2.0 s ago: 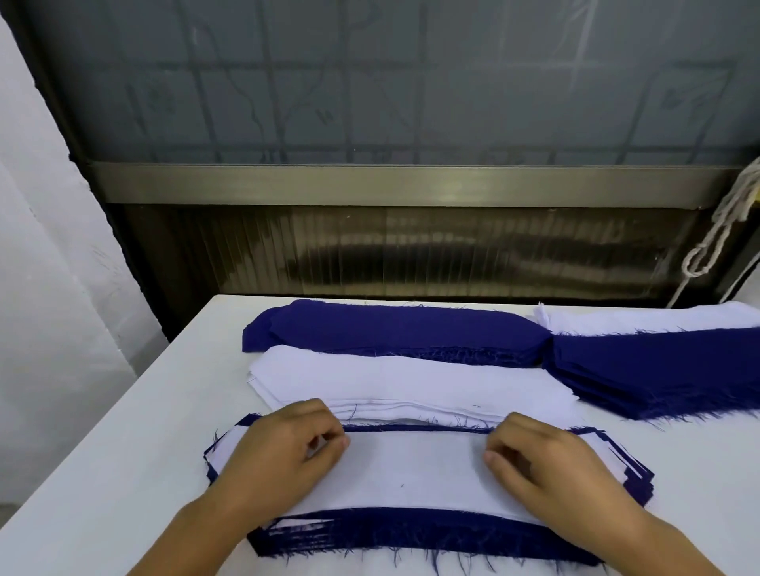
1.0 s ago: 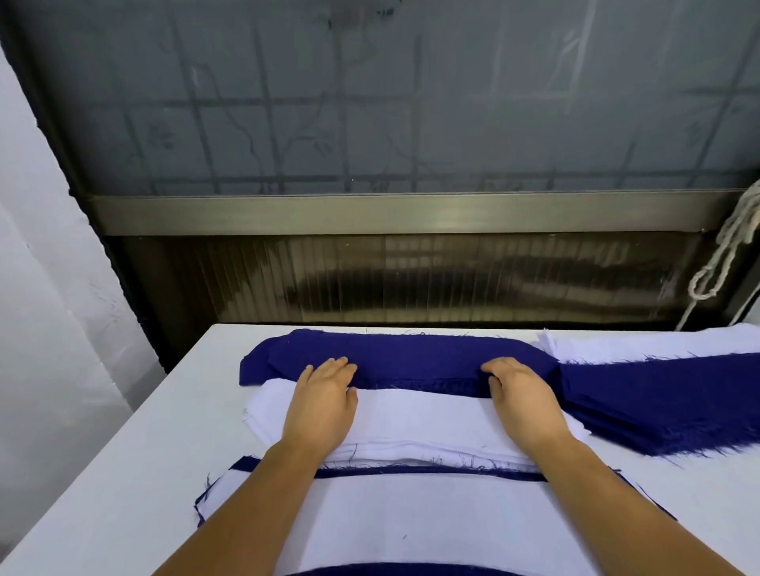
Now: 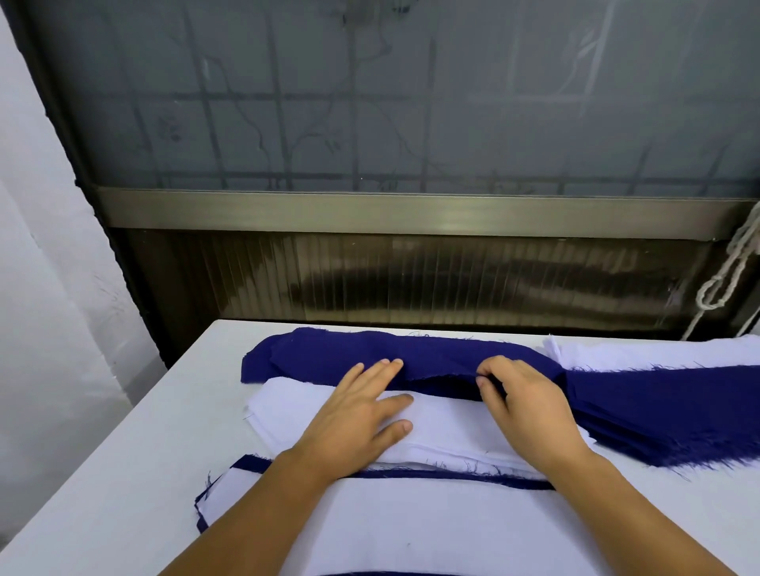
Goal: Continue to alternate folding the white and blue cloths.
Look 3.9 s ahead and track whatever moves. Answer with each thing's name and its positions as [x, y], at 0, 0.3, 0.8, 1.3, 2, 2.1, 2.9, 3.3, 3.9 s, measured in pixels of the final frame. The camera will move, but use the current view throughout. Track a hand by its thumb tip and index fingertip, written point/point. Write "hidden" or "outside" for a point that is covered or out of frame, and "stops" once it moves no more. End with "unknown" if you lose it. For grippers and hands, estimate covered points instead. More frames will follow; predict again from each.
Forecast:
blue cloth piece: [410, 357] [417, 365] [437, 424] [425, 448] [416, 398] [413, 393] [422, 524] [426, 533] [435, 535]
left hand: [408, 417]/[413, 392] [413, 423]/[411, 384] [315, 402]/[321, 397] [279, 451]/[274, 453] [283, 365]/[286, 362] [272, 351]/[278, 345] [238, 555]/[263, 548] [239, 558]/[250, 558] [350, 530]/[364, 460]
right hand: [484, 381]/[481, 382] [485, 407]/[479, 404] [532, 449]/[519, 439] [554, 447]/[550, 444] [535, 399]/[525, 392] [532, 396]/[519, 386] [578, 558]/[567, 560] outside [537, 498]/[558, 513]

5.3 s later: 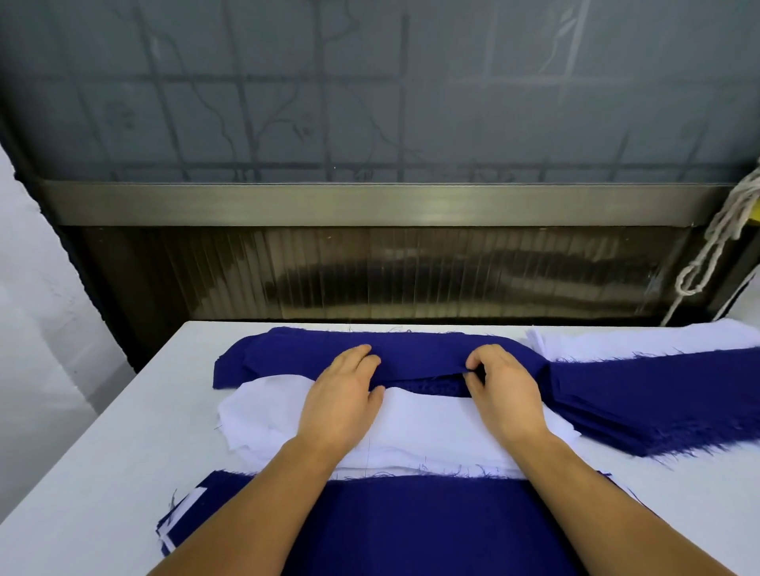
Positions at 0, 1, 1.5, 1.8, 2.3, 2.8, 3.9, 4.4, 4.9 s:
blue cloth piece: [404, 354] [397, 349] [397, 352] [402, 483] [406, 430] [415, 527] [415, 539] [412, 537] [413, 529]
left hand: [379, 376]/[379, 349] [346, 372]/[328, 374] [294, 358]/[308, 338] [265, 472]/[293, 480] [237, 455]/[266, 439] [226, 558]/[254, 533] outside/[246, 570] [318, 506]/[287, 527] [371, 424]/[373, 398]
right hand: [472, 371]/[469, 372] [483, 362]/[479, 360] [520, 356]/[499, 349] [535, 438]/[521, 452] [573, 439]/[561, 430] outside/[574, 541] outside [502, 498]/[529, 517] [456, 456]/[453, 432]

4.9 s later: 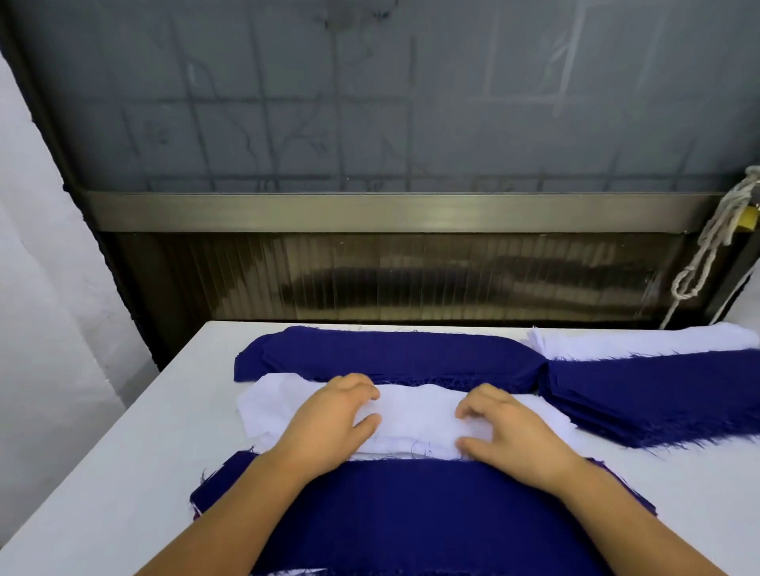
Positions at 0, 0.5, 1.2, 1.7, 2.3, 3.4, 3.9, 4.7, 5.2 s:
white cloth piece: [410, 413] [408, 404] [402, 403] [397, 405] [396, 404] [417, 510] stops
left hand: [380, 412]/[382, 389] [376, 418]/[378, 421] [300, 405]/[318, 391] [287, 402]/[303, 394] [297, 401]/[305, 403] [276, 517]/[291, 522] [392, 457]/[372, 466] [381, 419]/[377, 404] [352, 404]/[350, 384]
right hand: [459, 441]/[456, 420] [471, 423]/[464, 429] [499, 411]/[489, 408] [482, 420]/[475, 416] [492, 407]/[488, 412] [579, 523]/[561, 540] [471, 477]/[473, 483] [466, 445]/[463, 423] [477, 421]/[469, 425]

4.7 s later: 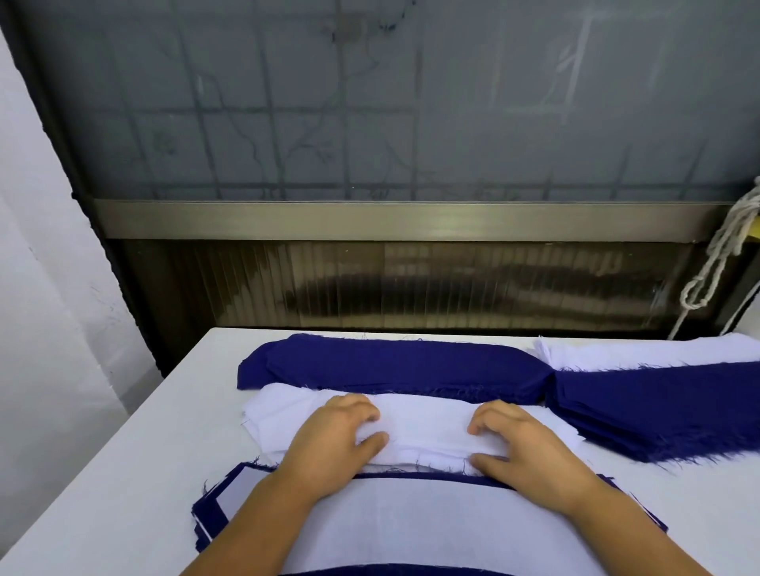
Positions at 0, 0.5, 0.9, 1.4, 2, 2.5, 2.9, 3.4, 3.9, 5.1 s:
white cloth piece: [416, 424] [413, 422] [416, 422] [415, 421] [414, 421] [412, 424] [424, 489] [425, 524] [421, 509] [428, 521]
left hand: [385, 430]/[381, 415] [356, 415]/[354, 394] [374, 436]/[383, 421] [365, 429]/[370, 435] [333, 420]/[350, 417] [302, 399]/[318, 389] [296, 450]/[297, 467] [267, 542]/[287, 534] [240, 501]/[263, 486] [356, 544]/[351, 454]
right hand: [471, 458]/[469, 436] [482, 434]/[474, 437] [485, 433]/[482, 441] [491, 426]/[484, 437] [501, 420]/[489, 425] [514, 411]/[506, 413] [539, 446]/[543, 455] [576, 549]/[551, 560] [575, 550]/[559, 560] [524, 551]/[518, 530]

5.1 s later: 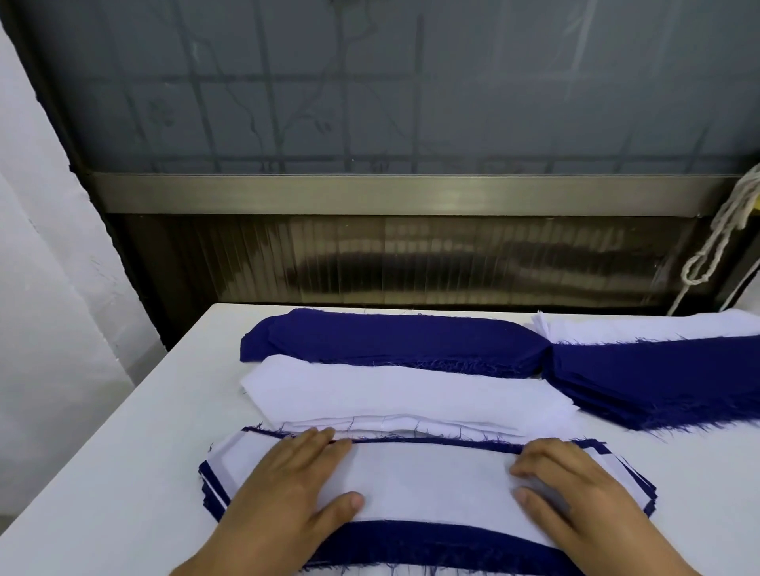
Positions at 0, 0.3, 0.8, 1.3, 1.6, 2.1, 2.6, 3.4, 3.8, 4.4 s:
blue cloth piece: [401, 337] [401, 337] [401, 337] [401, 337] [404, 333] [406, 333] [409, 334] [408, 399] [419, 469] [421, 477]
left hand: [355, 500]/[351, 420] [325, 464]/[316, 412] [382, 354]/[385, 337] [369, 362]/[372, 333] [371, 361]/[384, 335] [409, 379]/[410, 350] [348, 357]/[349, 338] [275, 376]/[283, 357] [269, 489]/[288, 484] [233, 528]/[273, 474]
right hand: [516, 509]/[510, 490] [561, 493]/[555, 486] [477, 353]/[471, 330] [483, 343]/[473, 345] [481, 352]/[477, 351] [465, 354]/[472, 354] [473, 362]/[464, 360] [533, 377]/[525, 379] [565, 486]/[548, 497] [581, 506]/[564, 507]

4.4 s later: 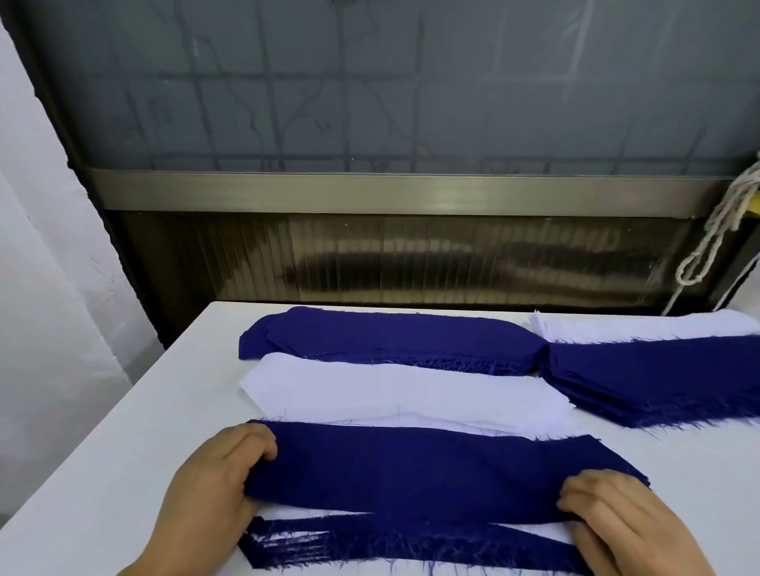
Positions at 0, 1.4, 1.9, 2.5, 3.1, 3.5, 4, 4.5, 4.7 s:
blue cloth piece: [400, 336] [400, 336] [400, 336] [400, 336] [400, 336] [403, 330] [407, 324] [406, 324] [418, 348]
left hand: [232, 524]/[273, 470] [383, 405]/[381, 386] [375, 353]/[374, 327] [370, 352]/[374, 328] [369, 354]/[376, 329] [370, 357]/[385, 336] [381, 360]/[400, 333] [365, 343]/[369, 325] [349, 348]/[359, 343]
right hand: [577, 501]/[560, 502] [520, 399]/[527, 403] [475, 358]/[467, 339] [480, 349]/[473, 352] [475, 346]/[466, 346] [476, 343]/[469, 350] [480, 329]/[476, 344] [463, 346]/[459, 341] [480, 364]/[479, 365]

